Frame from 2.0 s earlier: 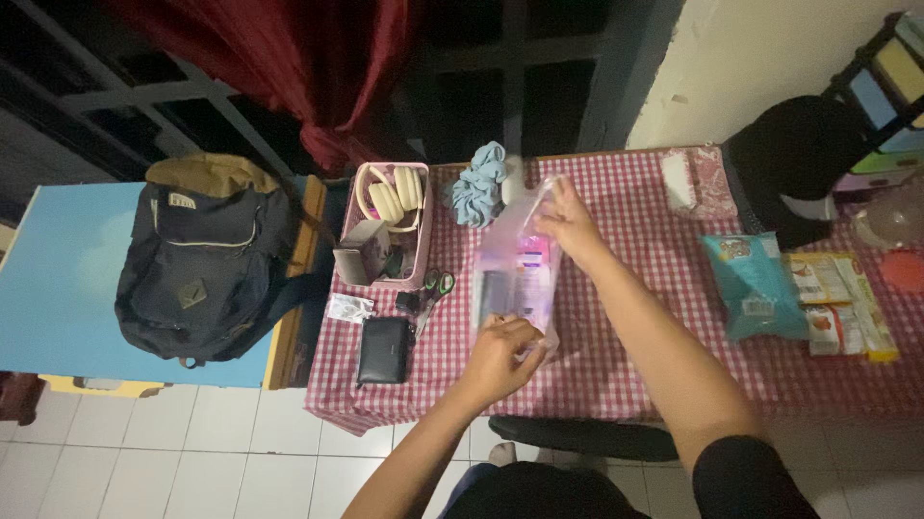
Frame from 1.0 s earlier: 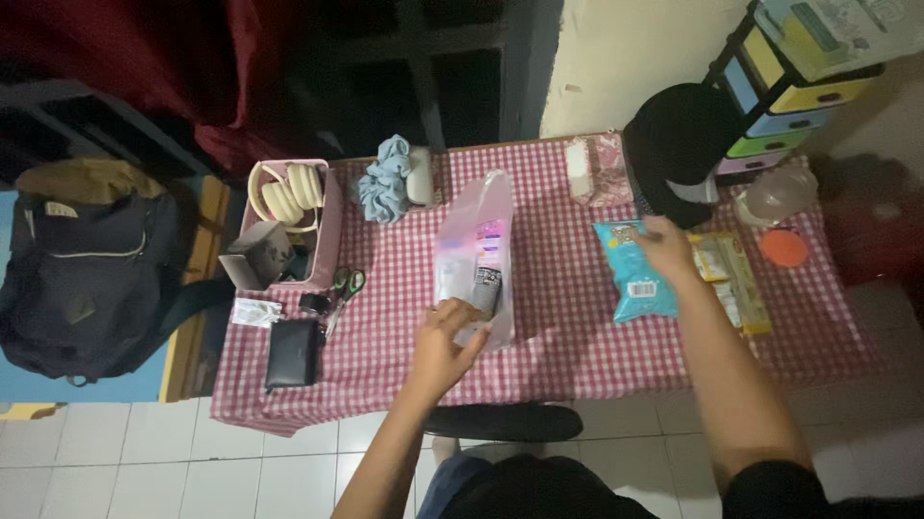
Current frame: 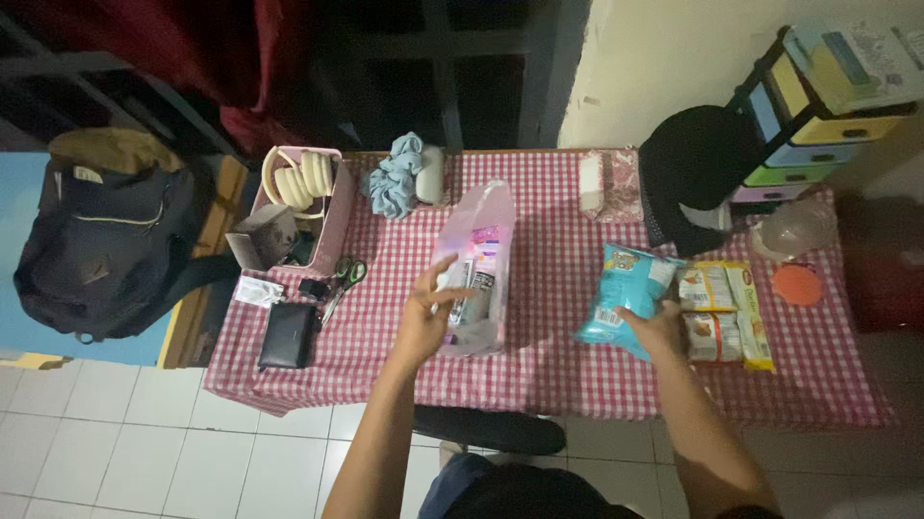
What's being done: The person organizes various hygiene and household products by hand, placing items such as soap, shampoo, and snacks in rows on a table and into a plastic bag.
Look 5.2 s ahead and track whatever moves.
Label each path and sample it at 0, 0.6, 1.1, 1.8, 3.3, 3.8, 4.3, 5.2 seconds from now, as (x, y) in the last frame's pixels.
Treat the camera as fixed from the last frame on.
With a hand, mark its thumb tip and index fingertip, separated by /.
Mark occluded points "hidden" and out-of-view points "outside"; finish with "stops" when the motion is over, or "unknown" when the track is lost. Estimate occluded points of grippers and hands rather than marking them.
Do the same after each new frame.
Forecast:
translucent plastic bag: (475, 268) (472, 282) (458, 277) (431, 290) (445, 286) (467, 290) stops
turquoise snack bag: (630, 298) (564, 291) (476, 297) (450, 275) (459, 275) stops
red and white snack packet: (712, 337) (712, 337) (712, 337) (712, 337) (712, 337) (703, 337) (674, 345) (577, 298)
left hand: (455, 304)/(477, 294) (427, 291)/(431, 250) (413, 296)/(408, 240) (396, 304)/(409, 263) (446, 342)/(448, 303) (448, 333)/(460, 297) (461, 343)/(465, 331) (480, 353)/(462, 321)
right hand: (618, 313)/(666, 302) (588, 279)/(563, 243) (497, 281)/(490, 254) (449, 266)/(478, 238) (642, 311)/(665, 299) (665, 356)/(700, 331) (668, 347)/(724, 318) (589, 299)/(607, 285)

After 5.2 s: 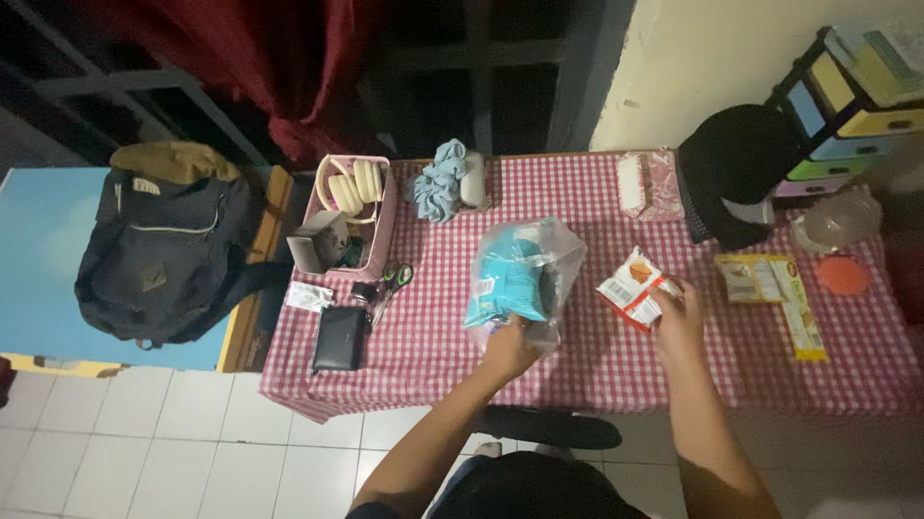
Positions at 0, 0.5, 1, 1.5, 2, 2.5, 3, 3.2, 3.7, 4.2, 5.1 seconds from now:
red and white snack packet: (638, 288) (494, 313) (505, 323) (503, 322) (500, 321) (498, 320) (498, 320) (498, 320) (498, 320) (498, 320) hidden
yellow and white snack packet: (749, 278) (749, 278) (749, 278) (749, 278) (749, 278) (748, 270) (738, 282) (720, 297) (695, 324) (652, 295) (495, 323)
left hand: (541, 345)/(520, 315) (503, 365)/(505, 360) (474, 352)/(482, 344) (485, 350)/(491, 348) (518, 322)/(511, 282) (545, 320)/(543, 269) (548, 324)/(546, 273) (550, 325)/(545, 272) (551, 332)/(553, 308) (517, 360)/(510, 339) (477, 339)/(484, 334)
right hand: (654, 289)/(669, 275) (510, 326)/(515, 299) (527, 330)/(526, 309) (499, 353)/(511, 335) (608, 307)/(609, 291) (719, 294)/(749, 263) (700, 315)/(724, 279) (690, 314)/(703, 295) (688, 331)/(707, 308) (648, 302)/(658, 287) (514, 332)/(511, 316)

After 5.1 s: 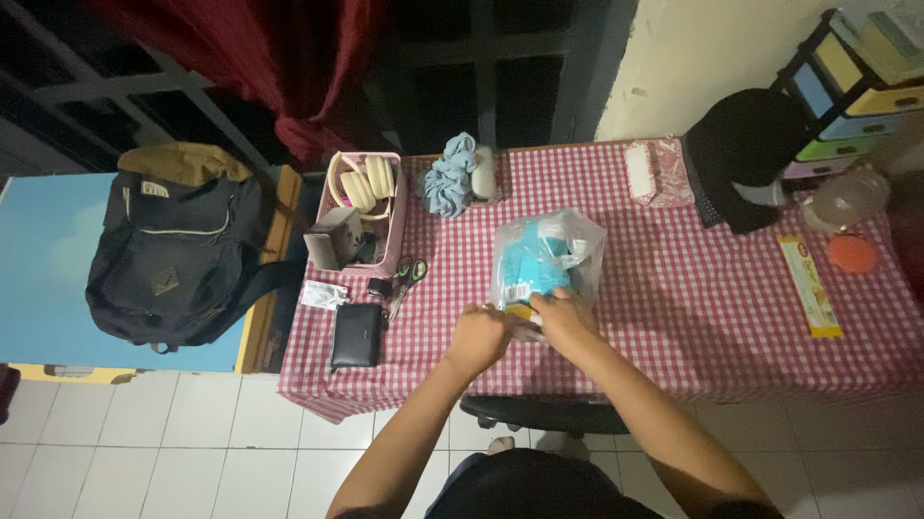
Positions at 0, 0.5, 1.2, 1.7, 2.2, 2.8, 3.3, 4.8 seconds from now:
translucent plastic bag: (547, 268) (538, 267) (542, 263) (554, 263) (555, 265) (557, 268) (553, 253) (528, 256)
yellow and white snack packet: (523, 311) (544, 311) hidden hidden (429, 241) stops
long yellow snack bar: (810, 285) (810, 285) (810, 285) (802, 277) (738, 261) (583, 265) (566, 232) (554, 236)
left hand: (504, 329)/(511, 324) (526, 341)/(528, 319) (537, 295)/(529, 296) (564, 311)/(553, 305) (555, 274)/(539, 233) (555, 209)/(555, 187) (593, 291)/(592, 259) (520, 301)/(522, 274)
right hand: (539, 320)/(535, 305) (532, 323)/(531, 296) (659, 286)/(656, 277) (810, 325)/(826, 312) (744, 293)/(751, 269) (608, 307)/(596, 276) (580, 278)/(579, 249) (551, 219)/(543, 194)

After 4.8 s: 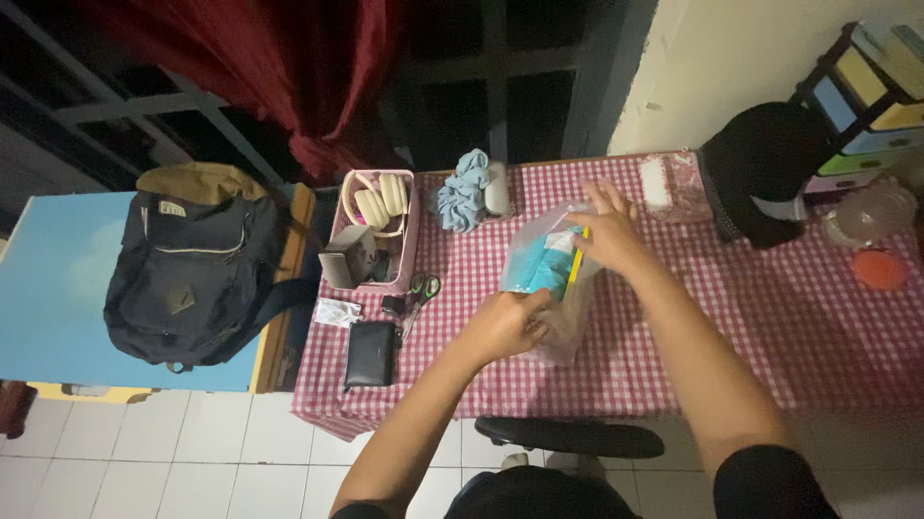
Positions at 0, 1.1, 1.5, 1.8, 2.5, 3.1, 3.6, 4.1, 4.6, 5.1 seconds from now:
translucent plastic bag: (550, 280) (509, 273) stops
long yellow snack bar: (576, 259) (576, 259) (518, 294) (520, 295) (444, 263) (645, 300) (723, 285) (733, 273) (726, 273) (726, 273)
left hand: (544, 328)/(546, 300) (475, 281)/(474, 281) (473, 304)/(471, 298) (478, 307)/(477, 308) (413, 251)/(407, 248) (611, 353)/(606, 340) (583, 334)/(573, 323) (551, 324)/(541, 317) (484, 274)/(476, 256) (465, 272)/(453, 272)
right hand: (574, 242)/(566, 216) (575, 229)/(570, 218) (603, 254)/(599, 244) (628, 285)/(622, 277) (579, 332)/(570, 328) (619, 339)/(613, 324) (723, 303)/(723, 290) (738, 310)/(753, 299) (699, 341)/(707, 324) (635, 362)/(643, 341)

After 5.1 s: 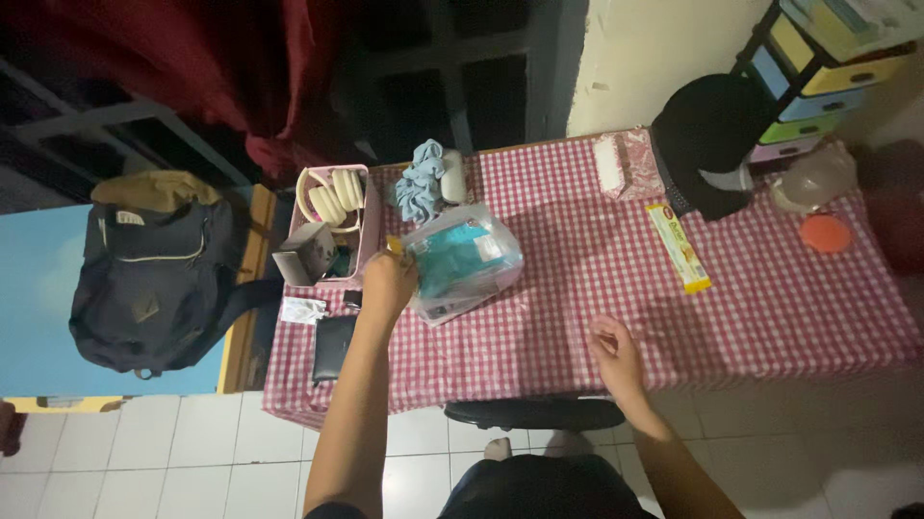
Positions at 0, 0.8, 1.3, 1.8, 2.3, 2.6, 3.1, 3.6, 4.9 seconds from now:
red and white snack packet: hidden (395, 263) (395, 263) (395, 263) (395, 263) (397, 260) (401, 256) (406, 238) (658, 271)
yellow and white snack packet: (396, 248) (557, 316) (701, 298) (743, 270) (732, 257) (729, 244) stops
left hand: (416, 258)/(405, 259) (535, 306)/(512, 280) (558, 311)/(553, 307) (556, 319)/(548, 311) (479, 276)/(472, 273) (428, 264)/(418, 250) (406, 260)/(400, 264) (407, 255)/(407, 255) (584, 303)/(573, 281)
right hand: (590, 339)/(598, 318) (567, 329)/(574, 314) (707, 313)/(708, 306) (755, 280)/(759, 275) (726, 263)/(733, 255) (665, 305)/(670, 289) (606, 327)/(608, 309) (549, 322)/(548, 299) (673, 286)/(671, 277)

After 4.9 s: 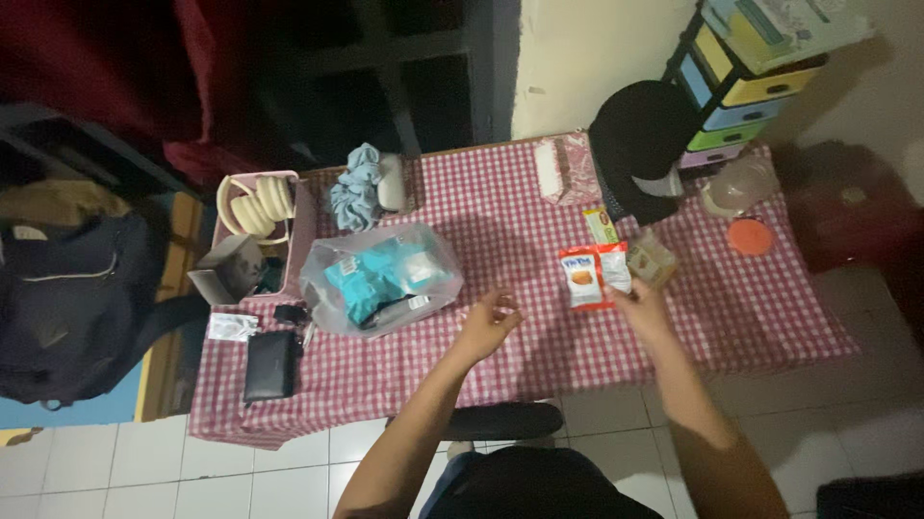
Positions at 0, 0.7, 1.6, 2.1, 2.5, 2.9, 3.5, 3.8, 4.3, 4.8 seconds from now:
turquoise snack bag: (381, 277) (381, 277) (381, 277) (381, 277) (393, 272) (384, 272) (367, 352) (427, 338) (506, 304) (557, 298)
red and white snack packet: (596, 275) (641, 263) (676, 267) (679, 281) stops
left hand: (522, 314)/(512, 292) (506, 311)/(493, 296) (499, 310)/(487, 299) (442, 299)/(438, 291) (387, 307)/(357, 291) (369, 298)/(366, 302) (317, 407)/(294, 411) (344, 409)/(335, 391) (434, 312)/(437, 296) (486, 289)/(481, 283)
right hand: (609, 290)/(608, 281) (650, 261)/(649, 262) (657, 283)/(676, 246) (602, 272)/(615, 242) (515, 345)/(510, 308) (483, 357)/(476, 341) (452, 309)/(415, 325) (509, 312)/(481, 300) (552, 333)/(554, 311) (591, 322)/(585, 311)

